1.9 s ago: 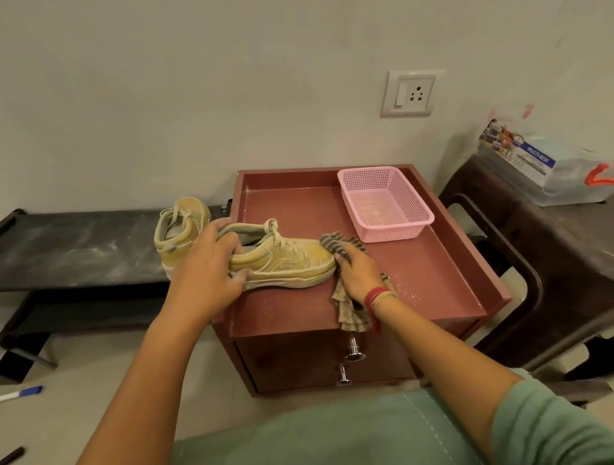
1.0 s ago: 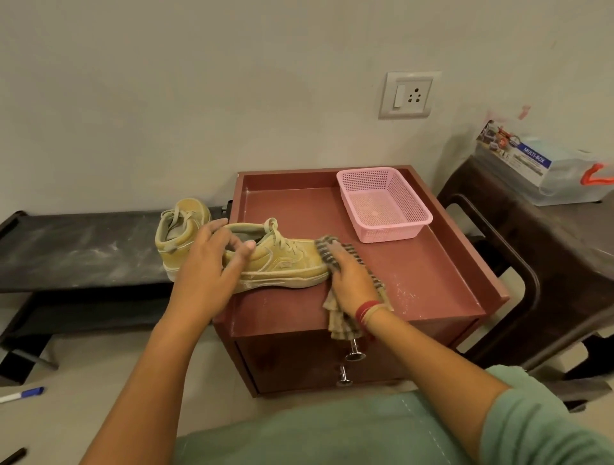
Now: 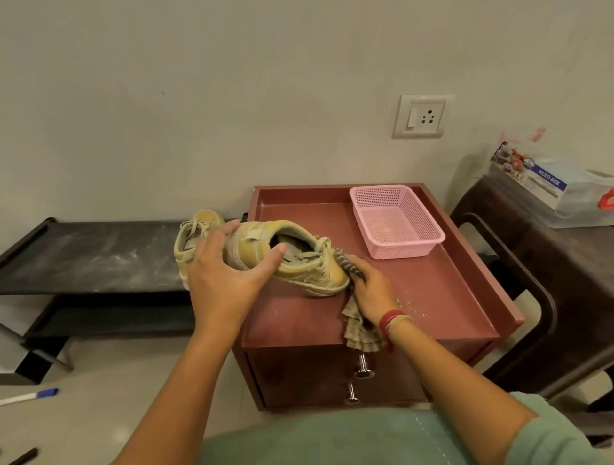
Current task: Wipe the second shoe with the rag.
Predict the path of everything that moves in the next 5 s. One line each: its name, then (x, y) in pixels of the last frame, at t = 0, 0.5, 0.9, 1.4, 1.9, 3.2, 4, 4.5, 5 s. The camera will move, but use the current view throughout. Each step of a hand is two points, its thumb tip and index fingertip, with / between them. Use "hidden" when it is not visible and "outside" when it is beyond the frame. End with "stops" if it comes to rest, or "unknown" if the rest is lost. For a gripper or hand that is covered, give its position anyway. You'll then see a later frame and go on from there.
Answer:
yellow sneaker: (286, 256) (283, 255) (290, 256) (305, 242) (339, 234) (312, 241) (286, 244) (298, 245) (289, 246)
striped rag: (358, 299) (357, 299) (358, 300) (376, 247) (385, 260) (363, 269) (322, 269) (335, 267) (319, 255)
left hand: (283, 243)/(242, 220) (281, 243)/(244, 219) (282, 255)/(245, 223) (322, 251)/(268, 199) (373, 252)/(325, 201) (331, 256)/(284, 218) (309, 263)/(264, 231) (321, 262)/(280, 227) (318, 260)/(272, 227)
right hand: (355, 274)/(342, 253) (338, 288)/(322, 260) (362, 271)/(352, 247) (378, 216)/(368, 193) (371, 210)/(355, 205) (356, 225)/(338, 221) (315, 248)/(300, 229) (321, 235)/(311, 219) (308, 244)/(295, 230)

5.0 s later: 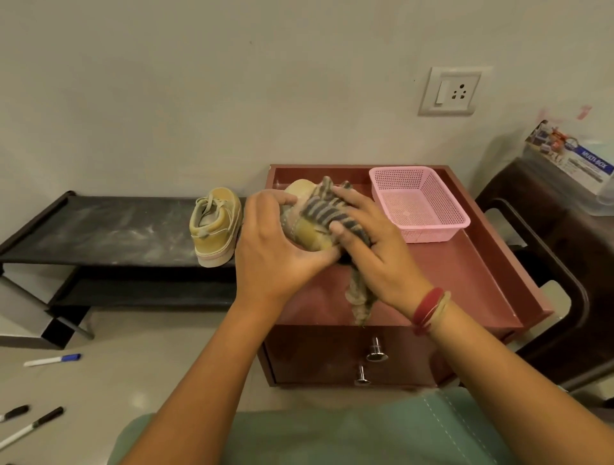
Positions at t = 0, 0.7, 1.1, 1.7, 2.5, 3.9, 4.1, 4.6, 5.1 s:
yellow sneaker: (309, 222) (312, 226) (297, 239) (290, 241) (300, 240) (291, 239) (293, 238) (284, 244) (302, 242)
striped rag: (341, 233) (368, 254) (334, 259) (327, 255) (345, 262) (327, 260) (333, 264) (312, 245) (352, 266)
left hand: (339, 238)/(292, 202) (328, 243)/(279, 197) (311, 253)/(269, 210) (322, 250)/(277, 204) (320, 254)/(276, 209) (298, 250)/(252, 208) (297, 253)/(252, 208) (306, 259)/(265, 210) (308, 264)/(268, 211)
right hand: (330, 220)/(316, 206) (365, 204)/(347, 206) (323, 227)/(310, 211) (313, 237)/(299, 216) (329, 221)/(317, 212) (316, 248)/(308, 227) (316, 247)/(312, 224) (298, 244)/(291, 218) (337, 223)/(334, 211)

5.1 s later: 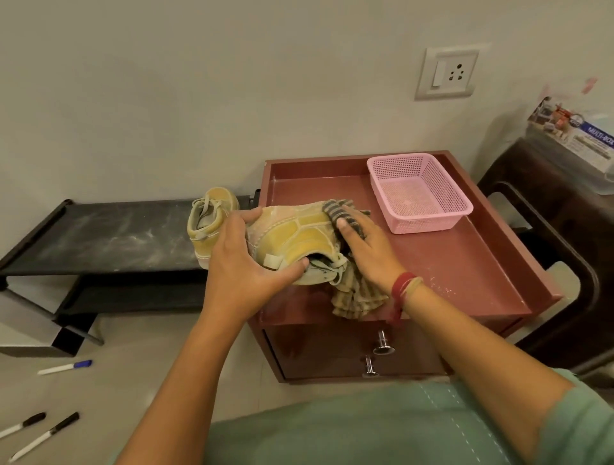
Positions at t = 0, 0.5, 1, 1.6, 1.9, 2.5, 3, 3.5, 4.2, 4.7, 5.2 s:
yellow sneaker: (300, 240) (297, 235) (293, 235) (293, 234) (294, 232) (319, 212) (329, 217) (303, 222) (275, 250) (280, 250) (285, 249)
striped rag: (353, 261) (350, 257) (335, 260) (342, 246) (362, 260) (338, 201) (344, 201) (332, 212) (299, 242) (323, 242) (338, 250)
left hand: (308, 262)/(263, 210) (304, 255)/(259, 209) (298, 249)/(251, 207) (299, 252)/(257, 204) (296, 251)/(256, 201) (357, 231)/(291, 127) (377, 252)/(303, 139) (345, 247)/(270, 163) (289, 280)/(259, 210) (292, 277)/(256, 209) (306, 278)/(255, 206)
right hand: (335, 218)/(332, 205) (334, 220)/(339, 206) (329, 232)/(317, 228) (329, 221)/(327, 206) (356, 215)/(351, 216) (321, 188)/(305, 157) (335, 192)/(313, 165) (321, 210)/(304, 182) (277, 234)/(268, 214) (298, 222)/(288, 208) (316, 211)/(312, 199)

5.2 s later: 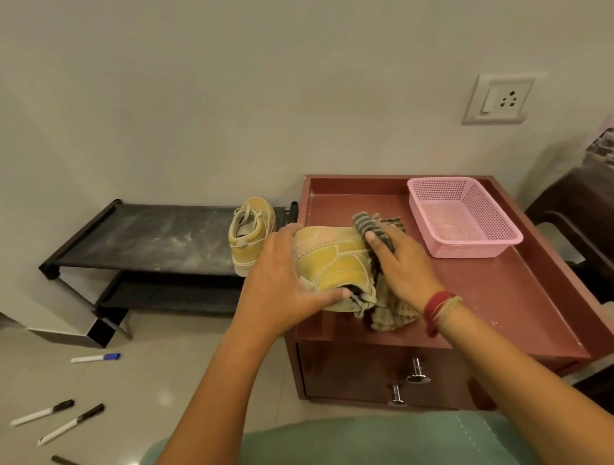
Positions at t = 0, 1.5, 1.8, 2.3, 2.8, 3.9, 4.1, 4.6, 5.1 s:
yellow sneaker: (333, 266) (335, 267) (333, 268) (319, 251) (325, 253) stops
striped rag: (384, 270) (409, 280) (395, 285) (343, 249) (389, 279) (391, 282) (406, 271) (375, 269) (391, 283)
left hand: (354, 296)/(305, 221) (331, 301)/(292, 231) (316, 311)/(294, 228) (332, 275)/(270, 179) (323, 273)/(278, 196) (332, 278)/(279, 208) (334, 275)/(275, 206) (335, 280)/(279, 212) (319, 274)/(276, 219)
right hand: (365, 230)/(358, 217) (408, 227)/(398, 230) (389, 240)/(383, 233) (323, 217)/(314, 194) (376, 243)/(376, 229) (388, 251)/(385, 244) (404, 226)/(396, 224) (355, 246)/(356, 219) (389, 243)/(381, 244)

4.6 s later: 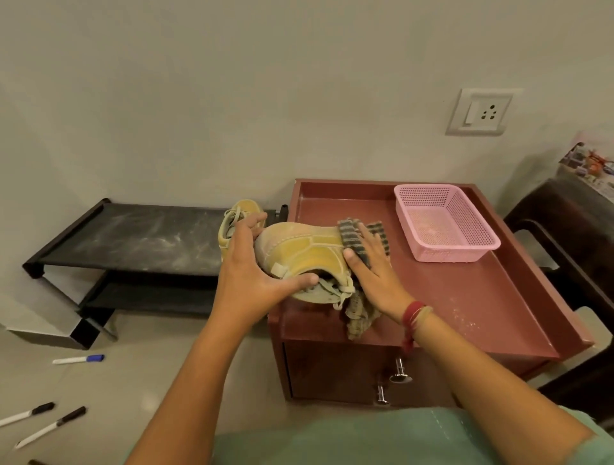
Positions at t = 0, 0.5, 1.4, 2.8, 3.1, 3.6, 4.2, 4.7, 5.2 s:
yellow sneaker: (310, 258) (313, 257) (311, 257) (329, 260) (328, 259) (322, 257) (316, 258) (310, 250) (334, 240)
striped rag: (361, 270) (376, 285) (361, 264) (386, 284) (389, 286) (385, 282) (365, 267) (354, 276) (390, 289)
left hand: (320, 280)/(269, 214) (305, 275)/(266, 220) (330, 281)/(272, 204) (326, 285)/(287, 222) (324, 282)/(285, 222) (318, 271)/(277, 226) (312, 283)/(296, 218) (284, 269)/(285, 251) (345, 221)/(300, 213)
right hand: (342, 248)/(343, 222) (375, 246)/(367, 247) (347, 243)/(346, 223) (383, 252)/(380, 245) (385, 250)/(380, 249) (379, 241)/(376, 233) (353, 234)/(349, 211) (348, 248)/(346, 226) (383, 236)/(372, 230)

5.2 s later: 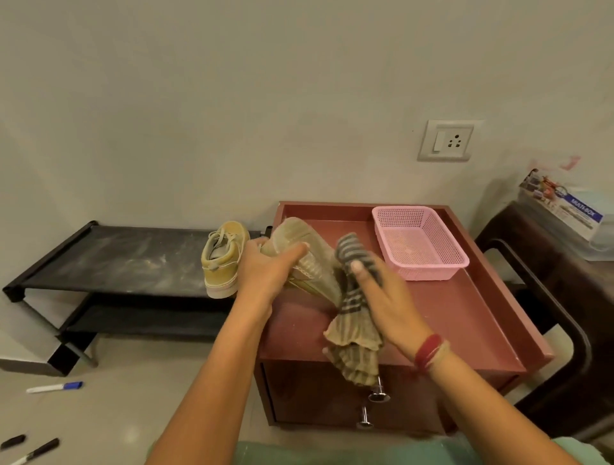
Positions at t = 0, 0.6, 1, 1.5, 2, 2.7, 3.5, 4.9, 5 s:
yellow sneaker: (307, 261) (331, 254) (337, 254) (327, 257) (301, 266) (272, 271) (270, 270) (281, 278) (280, 278)
striped rag: (355, 307) (373, 276) (383, 276) (369, 281) (350, 282) (324, 295) (315, 303) (327, 298) (323, 301)
left hand: (314, 243)/(276, 235) (362, 274)/(324, 199) (362, 279)/(325, 199) (347, 276)/(311, 202) (302, 283)/(279, 217) (292, 286)/(252, 228) (298, 288)/(251, 229) (292, 293)/(253, 240) (291, 293)/(253, 241)
right hand: (348, 257)/(339, 251) (368, 246)/(350, 223) (380, 230)/(360, 219) (370, 239)/(347, 231) (350, 237)/(333, 232) (306, 274)/(299, 254) (311, 270)/(297, 261) (307, 286)/(307, 263) (301, 295)/(297, 270)

